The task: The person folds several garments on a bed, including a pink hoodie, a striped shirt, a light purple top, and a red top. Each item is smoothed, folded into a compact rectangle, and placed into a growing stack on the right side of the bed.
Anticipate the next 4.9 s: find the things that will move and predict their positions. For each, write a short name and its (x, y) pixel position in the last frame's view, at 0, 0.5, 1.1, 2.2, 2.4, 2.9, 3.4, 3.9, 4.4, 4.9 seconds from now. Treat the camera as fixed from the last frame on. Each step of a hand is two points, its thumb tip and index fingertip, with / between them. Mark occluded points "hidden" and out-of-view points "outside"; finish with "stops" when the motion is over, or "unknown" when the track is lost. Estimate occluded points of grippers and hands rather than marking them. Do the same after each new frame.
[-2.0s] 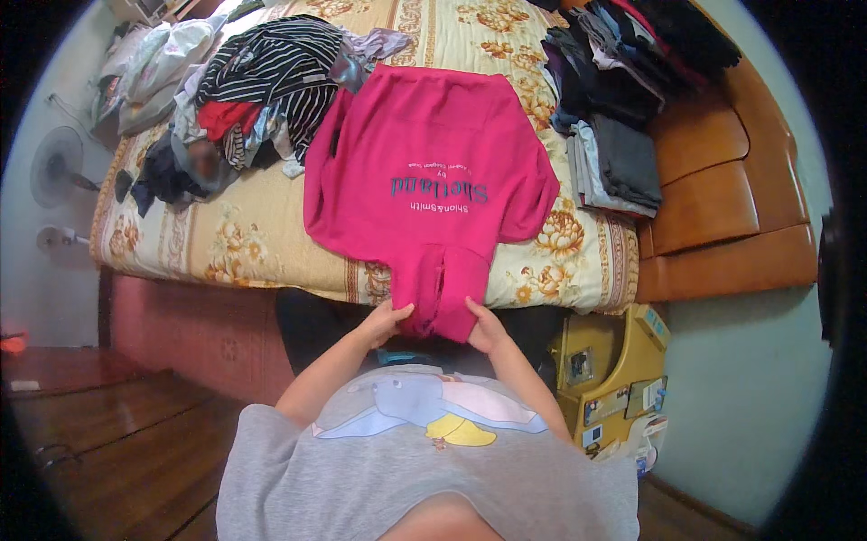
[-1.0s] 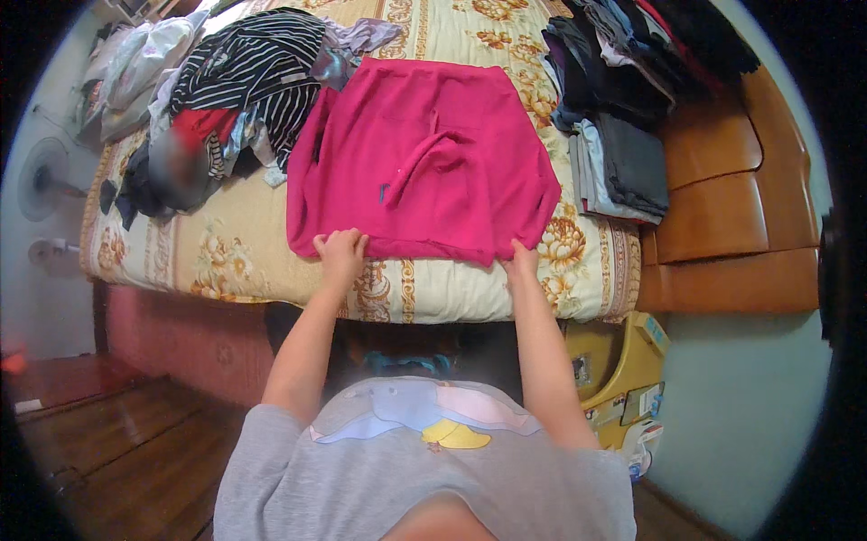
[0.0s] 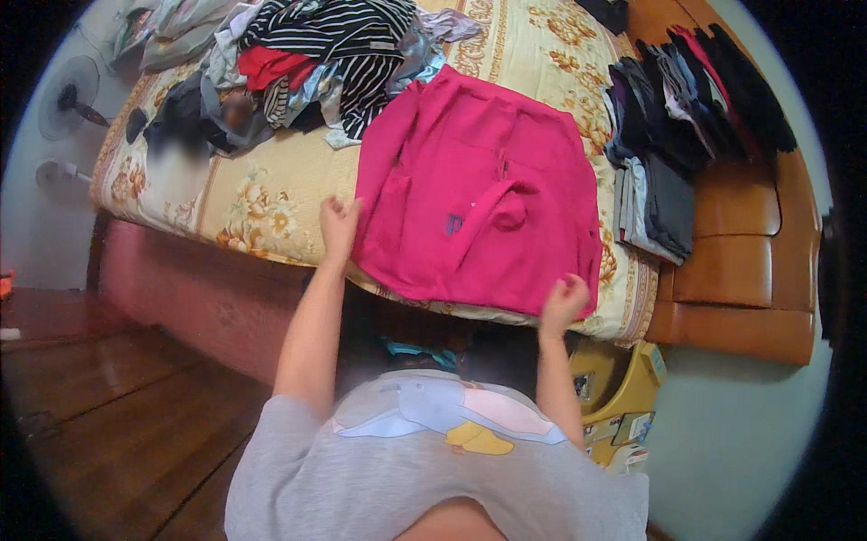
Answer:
pink hoodie: (477, 200) (464, 204) (480, 195) (472, 191) (481, 197) (494, 206) (499, 205) (492, 202) (490, 202) (526, 221)
left hand: (359, 201)/(336, 195) (310, 220)/(317, 211) (437, 136)/(437, 104) (391, 191)/(387, 184) (389, 187)/(386, 179) (384, 187)/(385, 178) (377, 183)/(377, 176) (378, 183)/(376, 176) (420, 174)/(416, 161) (544, 178)/(555, 166)
right hand: (561, 281)/(566, 278) (395, 294)/(390, 284) (398, 294)/(390, 276) (534, 137)/(532, 142) (536, 162)/(536, 161) (602, 257)/(604, 261) (622, 245)/(616, 240) (525, 237)/(527, 222) (530, 303)/(538, 286) (566, 318)/(571, 300)

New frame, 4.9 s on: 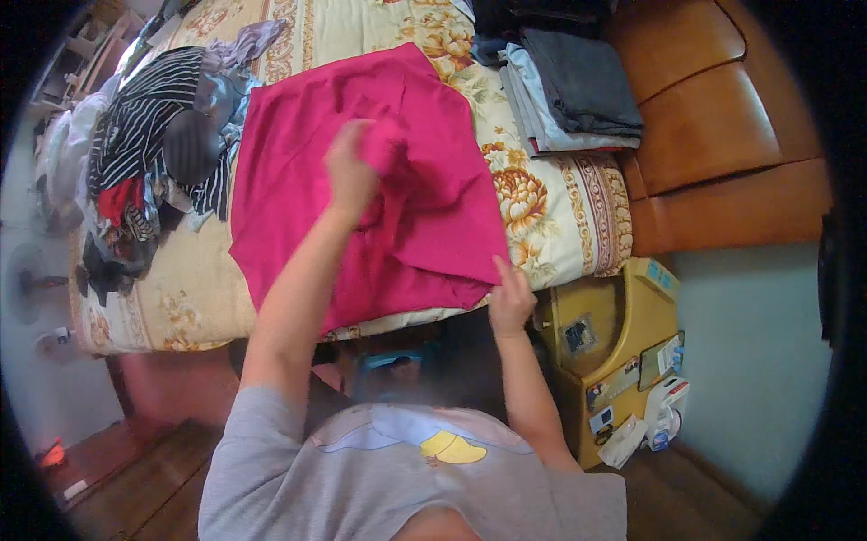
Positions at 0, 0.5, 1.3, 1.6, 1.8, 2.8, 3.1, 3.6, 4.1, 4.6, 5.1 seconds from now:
pink hoodie: (379, 203) (373, 193) (359, 196) (354, 200) (354, 203) (352, 206) (356, 202) (352, 203) (348, 230) stops
left hand: (372, 142)/(375, 122) (274, 172)/(283, 166) (276, 177)/(273, 174) (298, 321)/(284, 286) (290, 328)/(295, 300) (249, 233)/(251, 227) (258, 230)/(258, 230) (253, 278)/(249, 280) (243, 271)/(238, 274) (237, 173)/(236, 181) (236, 179)/(237, 182)
right hand: (503, 280)/(495, 258) (526, 280)/(517, 271) (482, 161)/(497, 150) (453, 294)/(459, 247) (481, 286)/(466, 253) (481, 190)/(482, 186) (468, 176)/(482, 181) (492, 225)/(506, 217) (495, 209)/(512, 202) (448, 120)/(460, 124) (446, 118)/(455, 114)

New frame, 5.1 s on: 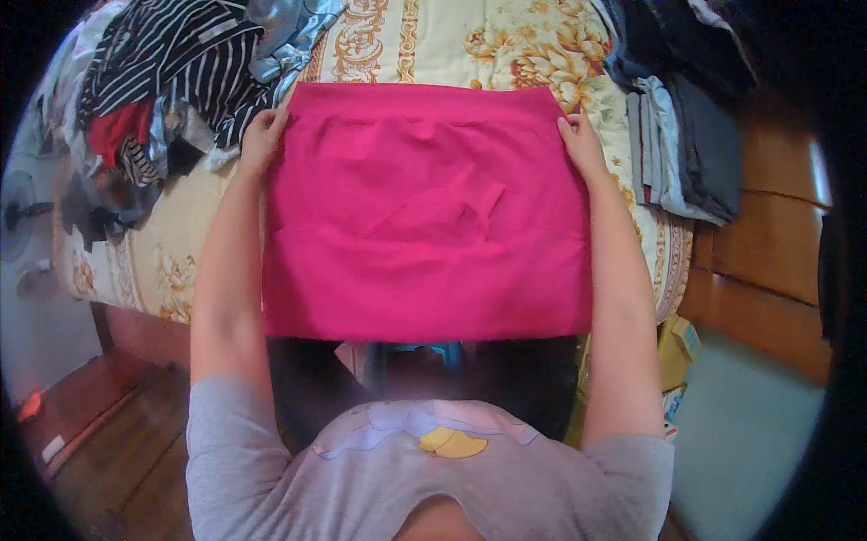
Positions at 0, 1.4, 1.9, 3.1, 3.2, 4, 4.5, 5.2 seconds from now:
pink hoodie: (427, 216) (427, 245) (417, 228) (409, 176) (414, 162) (423, 215) (424, 209) (416, 214)
left hand: (284, 114)/(283, 117) (286, 332)/(305, 312) (275, 198)/(273, 190) (269, 169)/(266, 148) (258, 168)/(255, 147) (430, 214)/(414, 174) (406, 198)/(387, 159) (308, 204)/(257, 191)
right hand: (563, 121)/(569, 118) (585, 323)/(566, 300) (573, 187)/(573, 185) (587, 173)/(586, 161) (598, 174)/(596, 161) (435, 214)/(446, 174) (443, 205)/(457, 166) (482, 224)/(505, 189)

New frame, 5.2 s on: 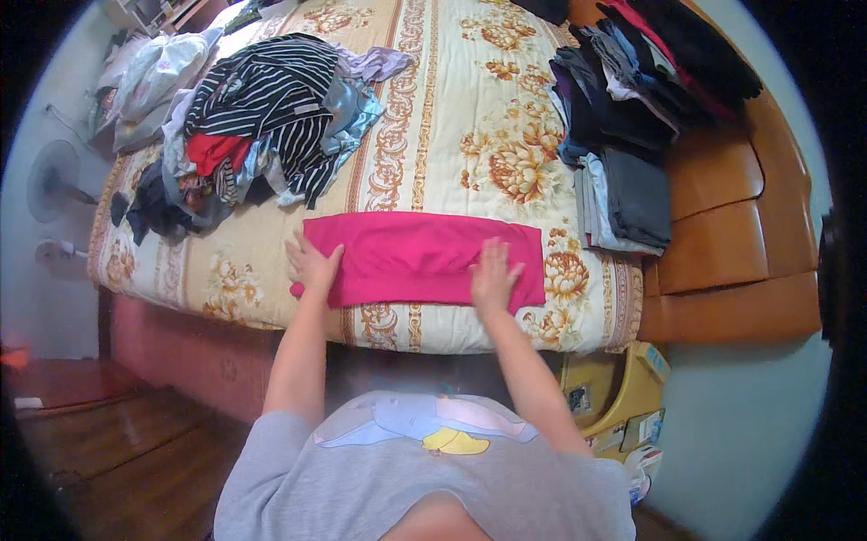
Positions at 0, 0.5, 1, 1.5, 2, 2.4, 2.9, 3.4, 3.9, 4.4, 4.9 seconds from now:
pink hoodie: (420, 260) (441, 257) (475, 254) (476, 255) (500, 263) (488, 257) stops
left hand: (344, 248)/(307, 232) (375, 233)/(371, 218) (514, 265)/(511, 255) (522, 254)/(516, 251) (490, 249)/(491, 221) (479, 255)/(466, 220) (475, 259)/(467, 223) (457, 291)/(450, 257) (469, 254)/(462, 222) (470, 257)/(463, 226) (443, 283)/(434, 253)
right hand: (466, 269)/(482, 243) (421, 294)/(436, 260) (418, 304)/(425, 286) (448, 322)/(447, 306) (509, 262)/(529, 245) (495, 257)/(516, 233) (490, 248)/(504, 228) (525, 271)/(539, 253) (488, 257)/(505, 233) (479, 260)/(495, 236) (491, 300)/(509, 278)

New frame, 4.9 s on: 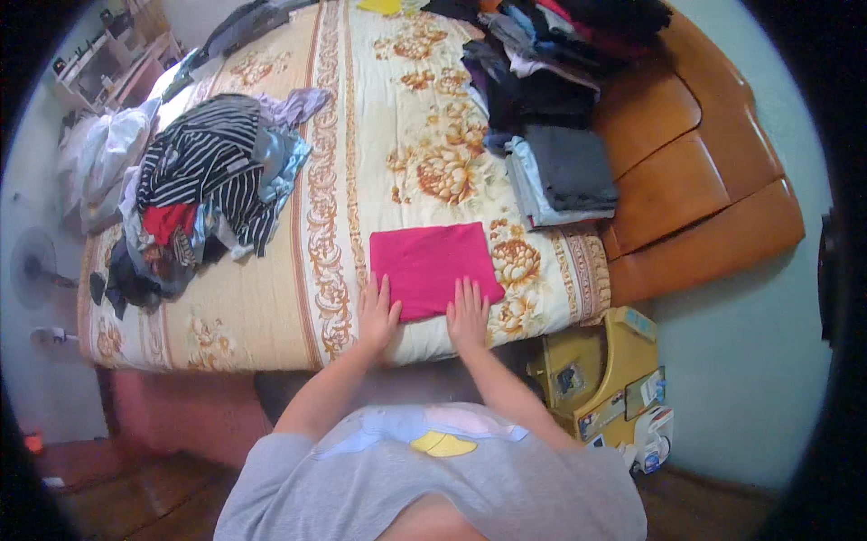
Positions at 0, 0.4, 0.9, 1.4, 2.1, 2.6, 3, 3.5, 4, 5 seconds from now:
pink hoodie: (433, 270) (441, 272) (429, 291) (522, 251) (567, 159) (567, 165) (572, 168) (576, 158) stops
black and white striped shirt: (203, 157) (203, 157) (203, 157) (203, 157) (203, 157) (203, 157) (203, 157) (203, 157) (206, 165) (255, 219)
left hand: (398, 301)/(382, 273) (416, 249)/(401, 228) (400, 270)/(411, 285) (490, 236)/(493, 226) (560, 160)/(546, 152) (547, 157)/(530, 144) (559, 164)/(528, 148) (460, 252)/(454, 225) (222, 203)/(212, 188) (348, 267)/(348, 261)
right hand: (449, 306)/(462, 281) (416, 305)/(426, 309) (445, 308)/(450, 294) (568, 244)/(549, 236) (603, 171)/(601, 166) (568, 144)/(576, 127) unknown

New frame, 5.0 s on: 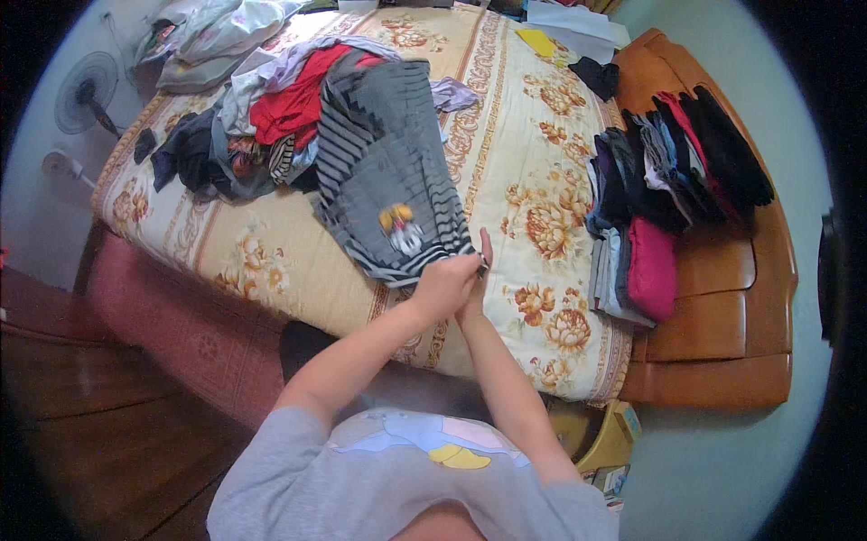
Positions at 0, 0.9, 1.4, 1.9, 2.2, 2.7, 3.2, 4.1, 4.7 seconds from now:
black and white striped shirt: (387, 176) (450, 231) (458, 272) (465, 290) (463, 294) (476, 307) (474, 322) (531, 113) (505, 247)
left hand: (472, 272)/(474, 266) (416, 258)/(412, 249) (326, 226)/(328, 235) (359, 283)/(350, 280) (371, 276)/(365, 275) (375, 309)/(370, 303) (330, 325)/(330, 319) outside (307, 235)/(308, 242)
right hand: (460, 262)/(482, 238) (522, 269)/(526, 260) (579, 298)/(576, 298) (570, 334)/(574, 331) (562, 347)/(577, 339) (617, 352)/(620, 347) (621, 366)/(620, 361) (718, 180)/(714, 173) (638, 332)/(632, 329)

